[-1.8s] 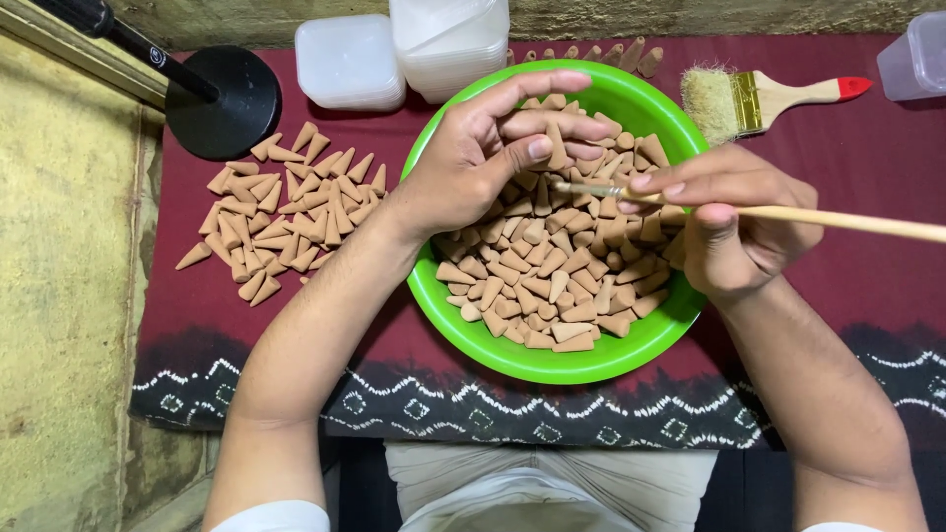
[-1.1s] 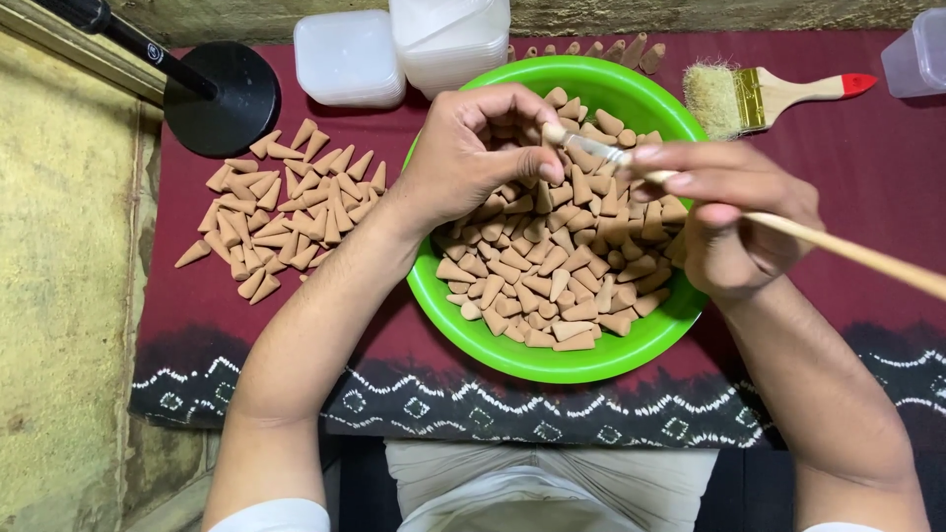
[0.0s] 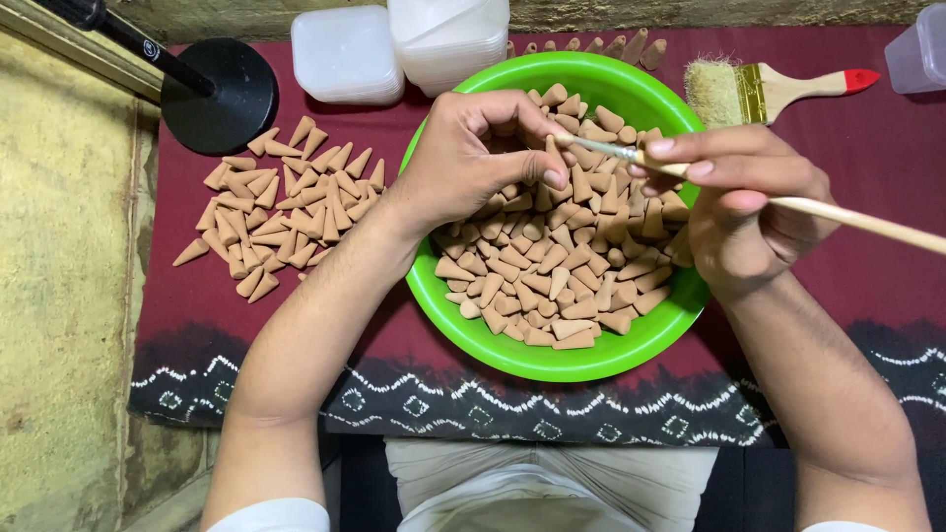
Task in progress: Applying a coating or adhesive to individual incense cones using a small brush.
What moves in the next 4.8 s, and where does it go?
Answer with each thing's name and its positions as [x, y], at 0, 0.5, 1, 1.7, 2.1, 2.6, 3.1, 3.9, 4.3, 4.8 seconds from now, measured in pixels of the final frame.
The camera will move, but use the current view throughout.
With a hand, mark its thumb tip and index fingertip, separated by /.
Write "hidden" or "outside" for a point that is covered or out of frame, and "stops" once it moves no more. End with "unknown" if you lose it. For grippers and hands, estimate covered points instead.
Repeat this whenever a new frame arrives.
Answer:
thin long-handled wooden brush: [769, 198] [767, 194] [771, 204] [770, 198] [768, 204] [768, 201] [760, 200] [779, 197] [822, 203] [826, 218]
left hand: [572, 172]/[561, 150] [567, 176]/[566, 152] [568, 174]/[567, 149] [568, 172]/[571, 143] [568, 173]/[575, 142] [568, 160]/[576, 132] [584, 172]/[577, 135] [588, 187]/[585, 93] [584, 183]/[584, 98] [587, 168]/[593, 95]
right hand: [744, 193]/[703, 176] [739, 190]/[701, 183] [731, 202]/[690, 185] [751, 199]/[712, 181] [732, 202]/[688, 186] [741, 194]/[699, 174] [717, 196]/[678, 174] [730, 191]/[691, 176] [750, 195]/[712, 183] [721, 211]/[671, 185]

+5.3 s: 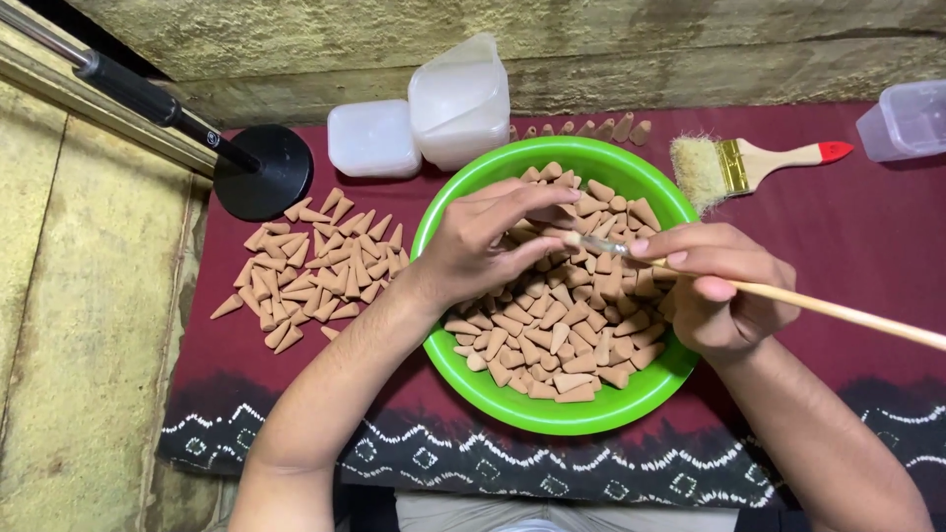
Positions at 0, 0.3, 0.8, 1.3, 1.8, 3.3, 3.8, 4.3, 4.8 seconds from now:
thin long-handled wooden brush: [761, 290] [759, 281] [778, 261] [754, 316] [769, 301] [832, 232] [761, 228] [751, 241] [758, 252]
tan incense cone: [556, 233] [557, 236] [562, 234] [544, 205] [554, 208] [366, 228] [338, 286] hidden hidden
left hand: [571, 244]/[571, 198] [573, 246]/[574, 204] [572, 252]/[573, 202] [541, 185]/[568, 173] [545, 198]/[570, 185] [360, 207]/[371, 207] [340, 288]/[344, 278] [489, 374]/[488, 352] [542, 346]/[553, 327]
right hand: [712, 286]/[674, 262] [709, 275]/[676, 260] [703, 244]/[672, 245] [614, 276]/[622, 268] [610, 256]/[614, 255] [735, 187]/[712, 173] [706, 173]/[699, 172] [680, 179]/[676, 176] [665, 182]/[672, 180]

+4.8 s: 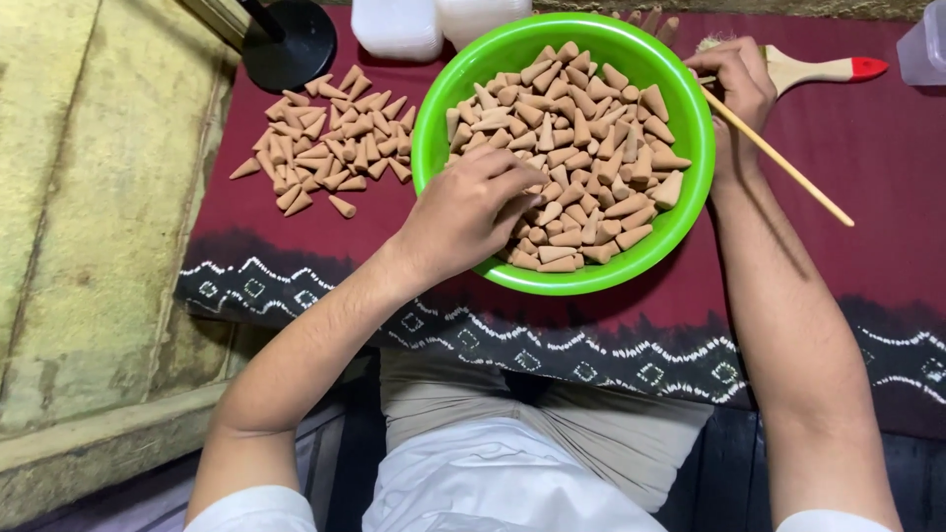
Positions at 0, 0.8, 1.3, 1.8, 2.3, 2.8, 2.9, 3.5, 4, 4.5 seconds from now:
thin long-handled wooden brush: [761, 143] [775, 128] [771, 126] [771, 128] [769, 125] [768, 127] [767, 125] [771, 129] [776, 133] [782, 124]
left hand: [531, 199]/[543, 179] [566, 134]/[555, 123] [554, 131]/[573, 125] [568, 26]/[580, 17] [516, 62]/[552, 43] [554, 69]/[551, 53] [542, 68]/[537, 51] [567, 76]/[567, 61] [555, 77]/[565, 60] [568, 34]/[577, 33]
right hand: [679, 64]/[687, 63] [688, 52]/[683, 56] [689, 58]/[691, 62] [690, 57]/[690, 62] [689, 58]/[691, 64] [687, 61]/[690, 66] [688, 61]/[690, 67] [680, 65]/[688, 64] [680, 70]/[685, 62] [696, 51]/[693, 57]

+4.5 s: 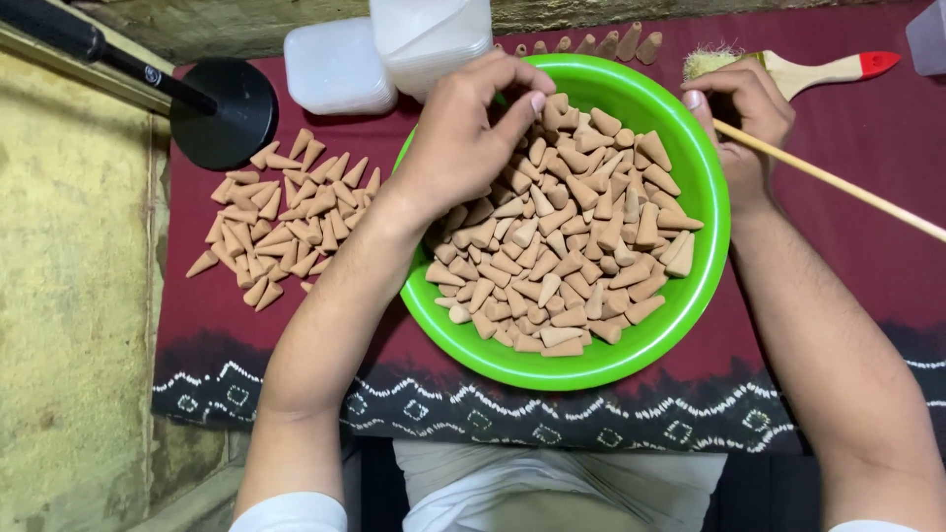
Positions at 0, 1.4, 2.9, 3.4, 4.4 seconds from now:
thin long-handled wooden brush: [798, 164] [723, 192] [723, 212] [734, 211] [728, 247]
tan incense cone: [542, 103] [535, 118] [535, 123] [534, 104] [512, 114]
left hand: [543, 99]/[553, 95] [548, 140]/[551, 92] [553, 142]/[549, 104] [541, 126]/[536, 99] [515, 94]/[540, 101]
right hand: [690, 87]/[686, 88] [618, 155]/[645, 154] [620, 158]/[642, 171] [645, 160]/[671, 169] [618, 154]/[639, 160]

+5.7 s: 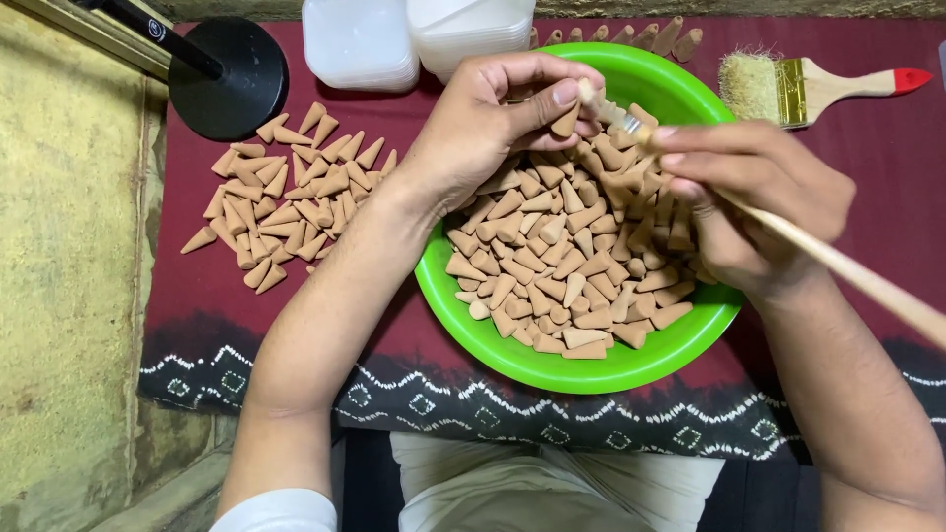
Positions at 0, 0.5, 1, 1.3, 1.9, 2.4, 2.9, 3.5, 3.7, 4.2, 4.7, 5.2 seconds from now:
thin long-handled wooden brush: [776, 223] [783, 197] [786, 199] [789, 210] [796, 200] [801, 211] [802, 206] [801, 202] [806, 187] [812, 193] [808, 234] [805, 214]
tan incense cone: [568, 115] [574, 112] [578, 111] [583, 112] [581, 116] [582, 121] [587, 129] [586, 128] [587, 134] [592, 118] stops
left hand: [581, 91]/[599, 80] [590, 132]/[576, 100] [591, 131]/[585, 99] [594, 131]/[590, 96] [586, 108]/[609, 73] [589, 110]/[616, 41] [600, 146]/[588, 115] [605, 151]/[584, 115] [606, 150]/[588, 124] [593, 116]/[610, 68] [591, 112]/[623, 55] [606, 139]/[602, 101]
right hand: [670, 169]/[669, 166] [701, 177]/[693, 175] [718, 185]/[707, 177] [714, 168]/[701, 163] [734, 180]/[720, 168] [729, 179]/[709, 166] [739, 182]/[711, 168] [747, 188]/[723, 180] [752, 179]/[726, 181] [751, 172]/[733, 177] [690, 179]/[716, 178] [717, 186]/[723, 183]

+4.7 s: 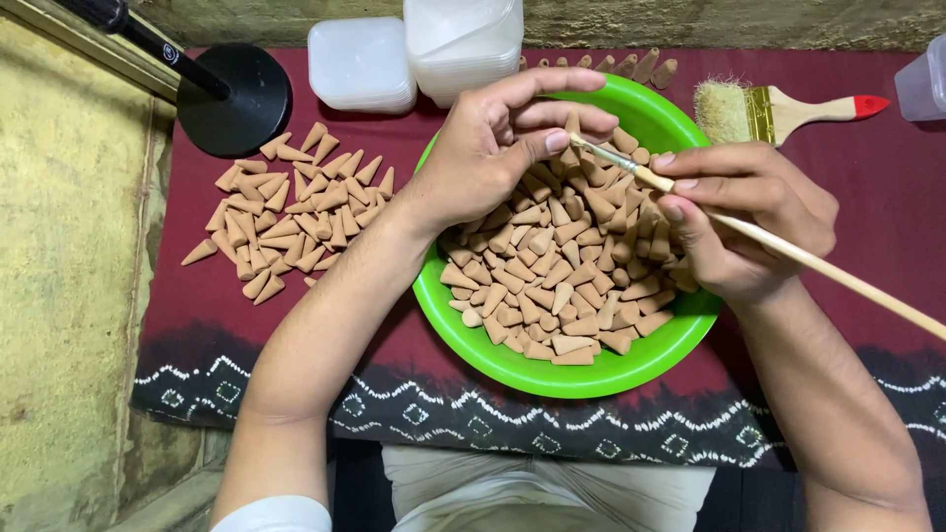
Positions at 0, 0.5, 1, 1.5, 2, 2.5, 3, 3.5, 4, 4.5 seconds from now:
thin long-handled wooden brush: [769, 239] [766, 222] [769, 218] [771, 213] [762, 223] [759, 222] [758, 217] [745, 221] [744, 226] [758, 222]
tan incense cone: [572, 134] [570, 140] [571, 156] [576, 145] [582, 142] [576, 142] [577, 135] [570, 149] [567, 138] [574, 128]
left hand: [573, 131]/[601, 81] [587, 155]/[584, 122] [591, 176]/[571, 148] [588, 157]/[583, 132] [585, 140]/[601, 115] [576, 131]/[602, 112] [579, 132]/[594, 105] [592, 171]/[571, 149] [588, 160]/[576, 140] [575, 131]/[592, 75]
right hand: [664, 191]/[687, 191] [688, 197]/[694, 196] [702, 200]/[692, 203] [707, 202]/[689, 207] [693, 197]/[675, 193] [685, 201]/[673, 197] [713, 197]/[690, 198] [717, 210]/[698, 198] [705, 213]/[679, 191] [708, 204]/[681, 182]

